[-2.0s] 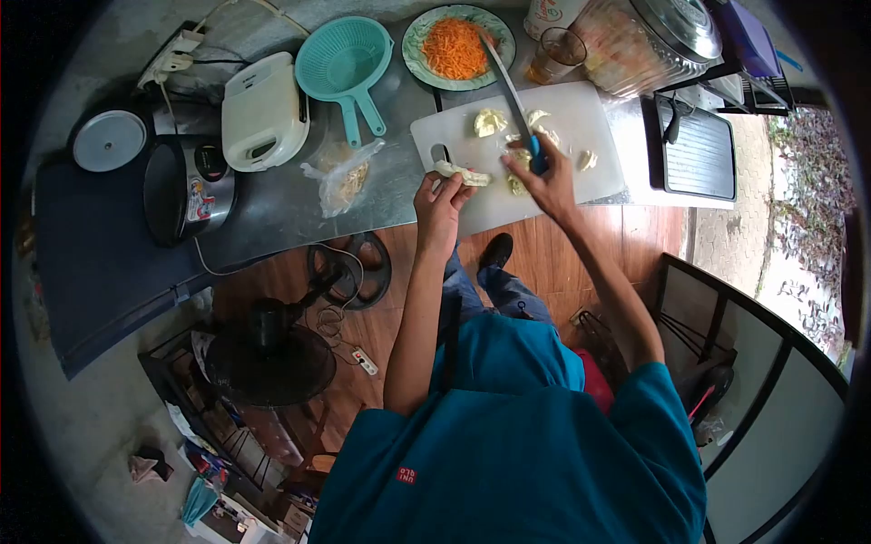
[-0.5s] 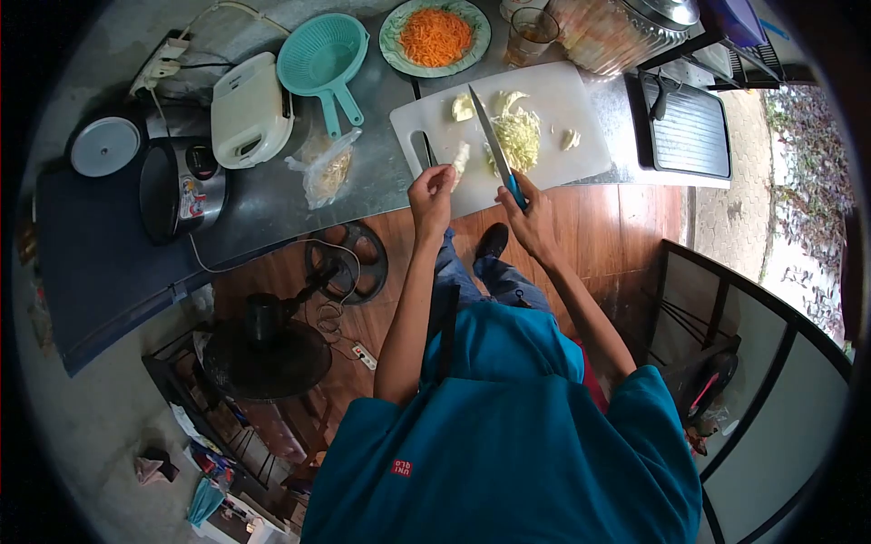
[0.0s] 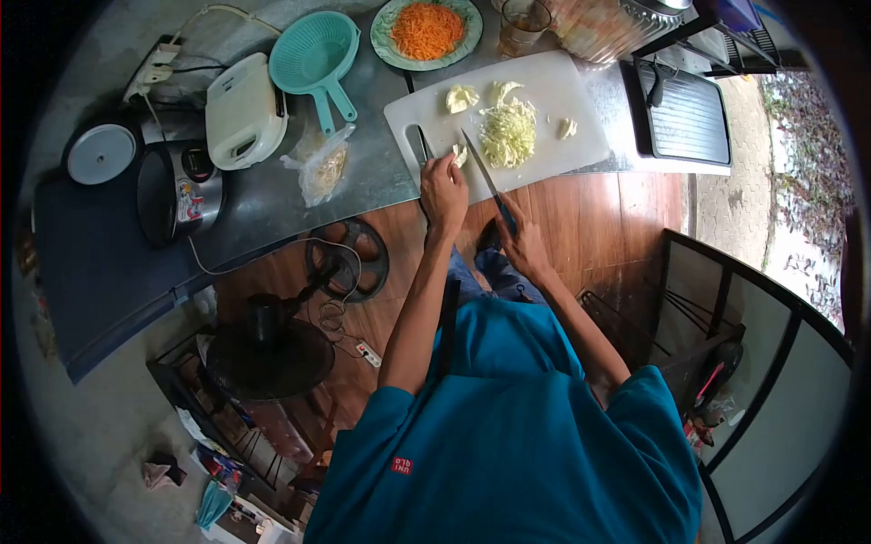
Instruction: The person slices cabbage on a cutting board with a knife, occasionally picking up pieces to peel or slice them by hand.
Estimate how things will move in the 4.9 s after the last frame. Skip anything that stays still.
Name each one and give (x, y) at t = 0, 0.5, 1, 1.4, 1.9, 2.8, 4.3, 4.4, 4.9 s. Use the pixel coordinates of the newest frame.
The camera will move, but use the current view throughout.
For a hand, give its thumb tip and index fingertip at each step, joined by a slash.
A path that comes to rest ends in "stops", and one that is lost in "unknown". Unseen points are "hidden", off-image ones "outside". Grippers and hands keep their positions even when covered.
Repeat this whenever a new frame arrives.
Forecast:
blue-handled kitchen knife: (490, 182) (487, 182) (489, 184) (509, 152) (444, 117) (495, 114) (481, 131) (492, 141) (485, 183)
pale cabbage leaf piece: (459, 156) (464, 154) (425, 148) (488, 176) (469, 147) (435, 101) (449, 166) (448, 162) (457, 160)
curved cabbage stem strip: hidden hidden (440, 147) (440, 147) (440, 129) hidden (533, 74) stops
left hand: (454, 165)/(451, 156) (461, 157)/(454, 150) (423, 147)/(421, 140) (477, 186)/(474, 173) (424, 160)/(411, 158) (431, 111)/(431, 97) (453, 168)/(452, 163) (456, 158)/(453, 156) (462, 161)/(460, 153)
right hand: (500, 216)/(503, 193) (497, 216)/(500, 194) (495, 215)/(501, 193) (491, 193)/(503, 175) (443, 145)/(447, 108) (484, 162)/(502, 132) (484, 167)/(494, 153) (497, 180)/(503, 165) (498, 224)/(498, 199)

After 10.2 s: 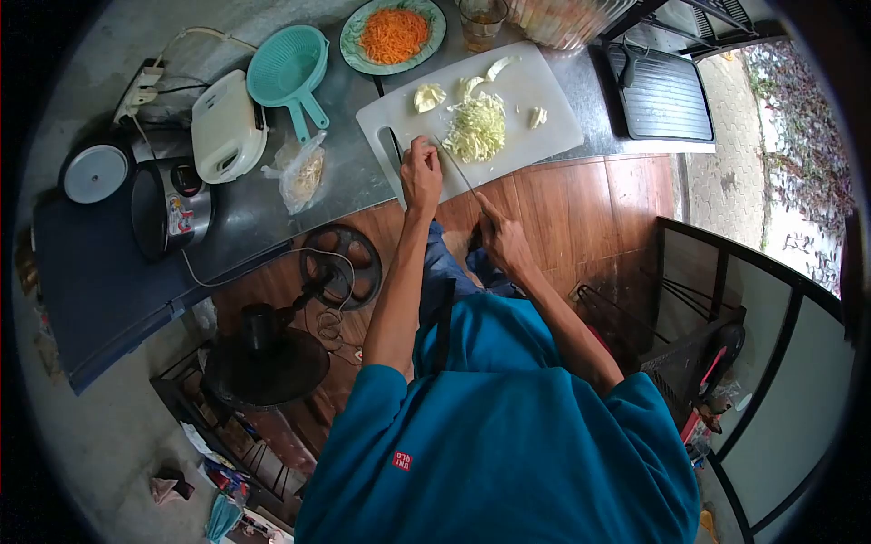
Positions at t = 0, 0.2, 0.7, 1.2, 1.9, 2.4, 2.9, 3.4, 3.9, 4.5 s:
blue-handled kitchen knife: (467, 184) (467, 181) (468, 181) (466, 184) (467, 182) (466, 172) (465, 171) (468, 182) (466, 182) (485, 181)
left hand: (433, 152)/(426, 138) (434, 152)/(427, 138) (434, 153)/(427, 139) (430, 152)/(428, 150) (440, 150)/(434, 147) (433, 136)/(431, 130) (440, 153)/(440, 151) (439, 152)/(438, 148) (436, 153)/(434, 150) (450, 145)/(447, 140)
right hand: (483, 219)/(481, 195) (485, 215)/(482, 190) (483, 212)/(481, 191) (482, 220)/(480, 196) (482, 215)/(481, 194) (482, 207)/(480, 183) (479, 207)/(475, 184) (482, 213)/(481, 193) (484, 215)/(482, 194) (501, 216)/(499, 196)

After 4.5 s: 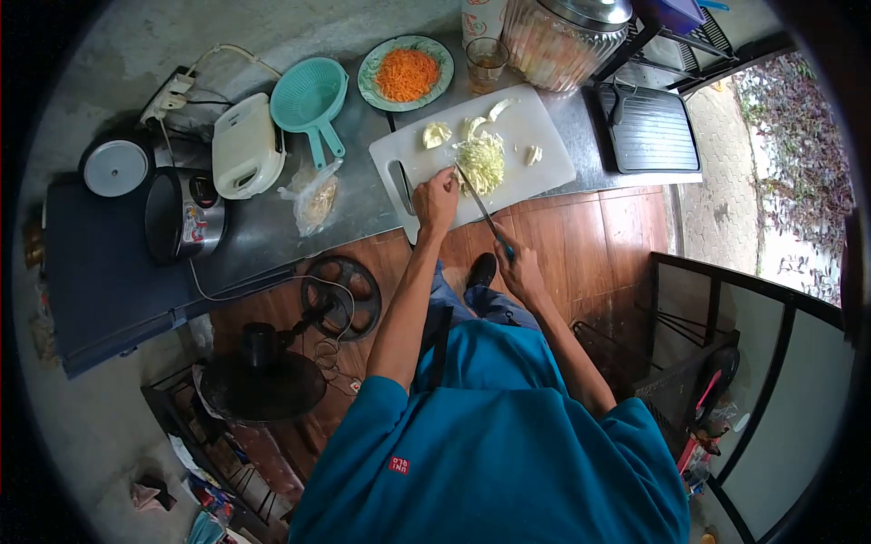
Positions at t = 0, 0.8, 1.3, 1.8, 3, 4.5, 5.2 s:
blue-handled kitchen knife: (485, 212) (505, 211) (468, 219) (471, 219) (467, 212) (464, 214) (461, 219)
small cabbage wedge: (474, 125) (473, 115) (426, 184) (436, 199) (439, 190) (441, 191) (433, 193)
left hand: (454, 179)/(451, 175) (469, 118)/(468, 111) (421, 192)/(417, 180) (438, 205)/(432, 192) (446, 196)/(445, 193) (443, 198)/(441, 195) (444, 203)/(441, 199)
right hand: (498, 244)/(497, 227) (511, 242)/(515, 227) (478, 245)/(476, 227) (484, 248)/(485, 231) (480, 245)/(478, 227) stops

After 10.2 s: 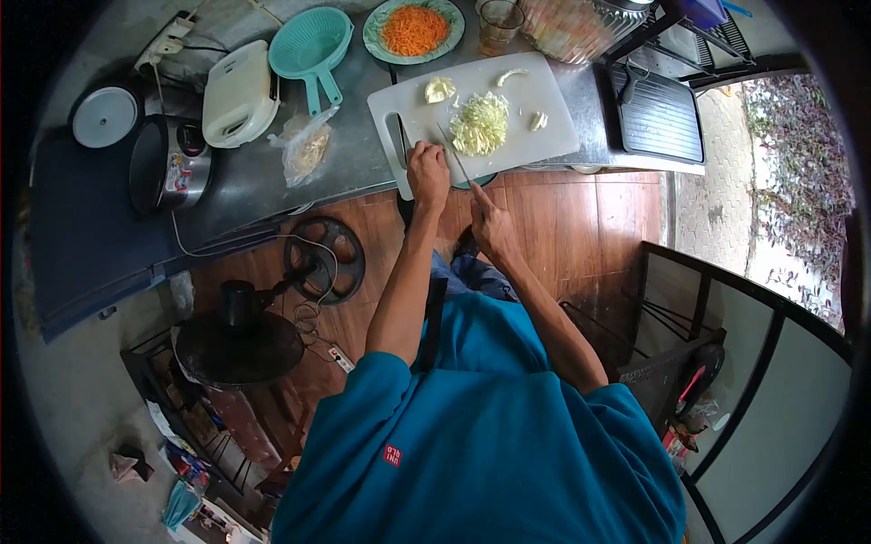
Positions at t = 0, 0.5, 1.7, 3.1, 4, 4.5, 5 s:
blue-handled kitchen knife: (464, 174) (458, 178) (466, 167) (459, 180) (460, 175) (450, 163) (453, 163)
right hand: (475, 201)/(476, 187) (465, 209)/(467, 191) (473, 200)/(475, 177) (465, 208)/(466, 192) (470, 202)/(470, 184) (465, 198)/(462, 173) (464, 192)/(465, 177)

